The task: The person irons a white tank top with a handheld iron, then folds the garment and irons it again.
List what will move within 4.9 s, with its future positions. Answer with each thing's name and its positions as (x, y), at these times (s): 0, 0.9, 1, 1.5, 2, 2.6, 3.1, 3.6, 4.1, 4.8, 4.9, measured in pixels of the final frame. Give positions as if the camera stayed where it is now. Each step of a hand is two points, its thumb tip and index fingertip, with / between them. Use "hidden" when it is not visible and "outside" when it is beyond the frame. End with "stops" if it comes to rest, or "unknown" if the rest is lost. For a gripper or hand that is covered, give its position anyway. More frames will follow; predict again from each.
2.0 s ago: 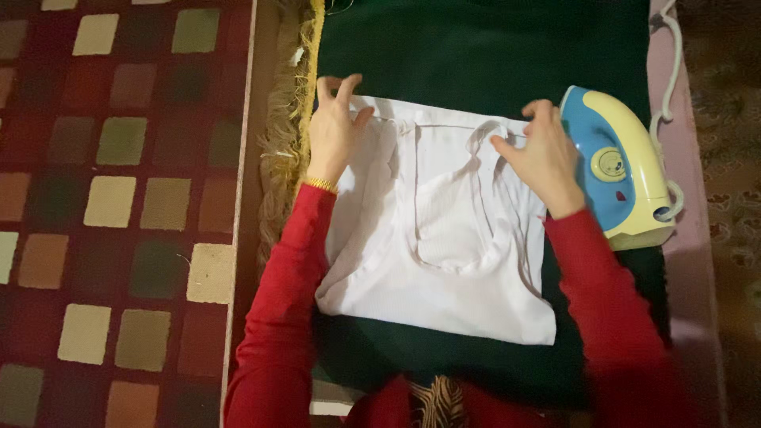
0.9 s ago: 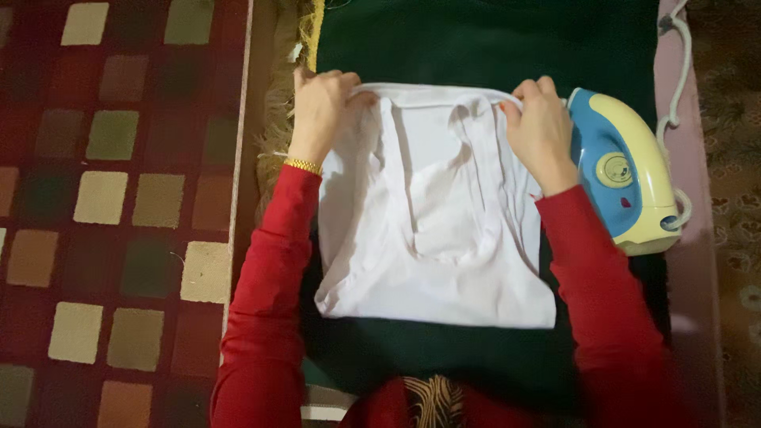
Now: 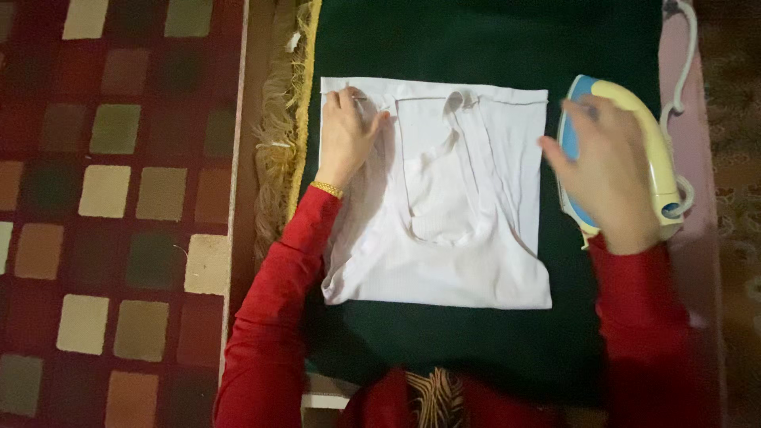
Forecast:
blue and yellow iron: (615, 160) (603, 158) (597, 160) (518, 215) (498, 191) (477, 185) (501, 217) (475, 205) (456, 189) (492, 187) (487, 179)
left hand: (379, 114)/(354, 90) (471, 107)/(465, 97) (469, 96)/(472, 89) (407, 128)/(403, 120) (378, 133)/(352, 133) (363, 127)/(363, 125) (368, 137)/(366, 131) (362, 135)/(361, 132) stops
right hand: (540, 151)/(563, 111) (613, 146)/(636, 92) (611, 145)/(630, 89) (519, 204)/(504, 164) (487, 171)/(487, 130) (466, 170)/(460, 133) (487, 205)/(479, 169) (460, 196)/(449, 160) (443, 182)/(434, 145) (484, 167)/(486, 128) (480, 159)/(483, 119)

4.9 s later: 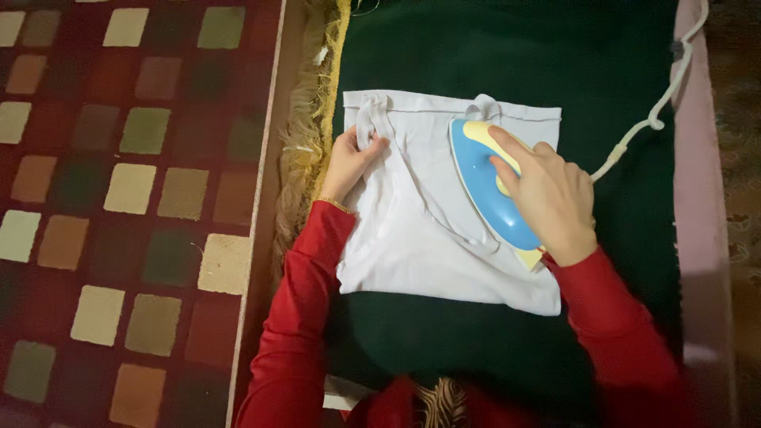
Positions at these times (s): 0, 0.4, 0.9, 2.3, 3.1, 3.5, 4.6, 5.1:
blue and yellow iron: (503, 187) (537, 216) (528, 199) (524, 152) (597, 172) (608, 173) stops
left hand: (384, 140)/(382, 137) (385, 141)/(382, 138) (382, 140)/(381, 136) (385, 141)/(382, 138) (385, 229)/(367, 217) (380, 258)/(354, 253) (408, 246)/(377, 198) (403, 311)/(392, 234)
right hand: (497, 166)/(501, 129) (535, 193)/(539, 156) (522, 174)/(528, 137) (521, 128)/(530, 94) (596, 143)/(612, 103) (530, 240)/(549, 244) (497, 264)/(517, 220) (481, 291)/(510, 227)

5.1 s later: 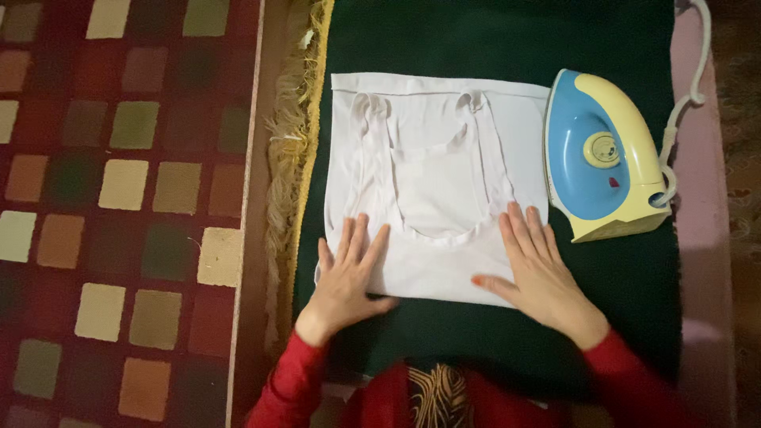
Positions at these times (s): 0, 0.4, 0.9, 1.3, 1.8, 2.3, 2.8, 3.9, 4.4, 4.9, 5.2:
white tank top: (438, 190) (436, 185) (437, 164) (435, 141) (436, 138) (418, 220) (420, 221) (424, 202) (422, 203) (461, 128) (461, 139)
left hand: (397, 300)/(384, 222) (335, 261)/(362, 235) (304, 137)/(313, 133) (330, 109)/(313, 97) (349, 127)/(338, 133) (315, 163)/(293, 168) (317, 142)/(315, 156) (340, 138)/(311, 147) (359, 136)/(339, 145) (449, 1)/outside (398, 46)/(372, 63)
right hand: (476, 277)/(505, 211) (534, 275)/(505, 239) (550, 163)/(554, 172) (531, 91)/(530, 64) (523, 167)/(503, 126) (526, 206)/(531, 198) (540, 192)/(535, 192) (458, 207)/(476, 160) (485, 229)/(499, 215) (512, 258)/(541, 238) (496, 255)/(497, 212)

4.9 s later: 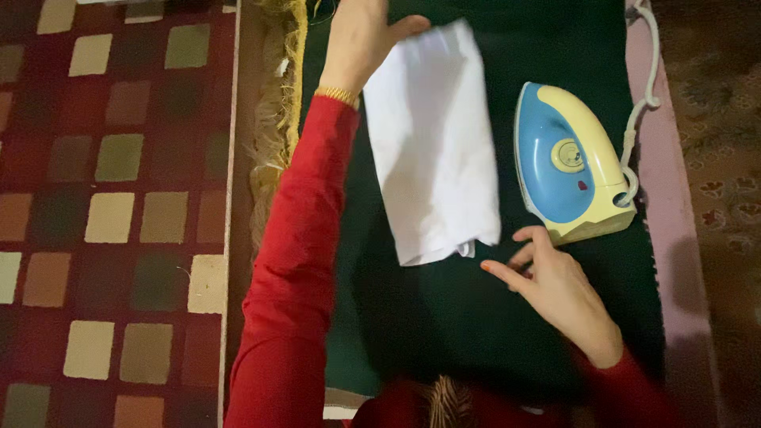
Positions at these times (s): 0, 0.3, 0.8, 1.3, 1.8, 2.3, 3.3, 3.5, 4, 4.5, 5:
white tank top: (433, 145) (437, 154) (433, 155) (434, 154) (428, 166) (434, 180) (446, 166) stops
left hand: (410, 30)/outside (369, 71)/(347, 89) (394, 140)/(365, 126) (397, 254)/(407, 247) (393, 268)/(393, 251) (384, 279)/(384, 266) (412, 95)/(394, 68) (404, 64)/(393, 47) (406, 65)/(394, 65) (388, 61)/(385, 70) (394, 57)/(387, 56)
right hand: (490, 268)/(517, 246) (474, 266)/(470, 225) (506, 248)/(501, 219) (512, 239)/(505, 233) (489, 264)/(490, 242) (488, 297)/(491, 276) (479, 91)/(484, 53) (423, 150)/(445, 104) (437, 153)/(455, 121) (462, 61)/(465, 68) (497, 54)/(504, 50)

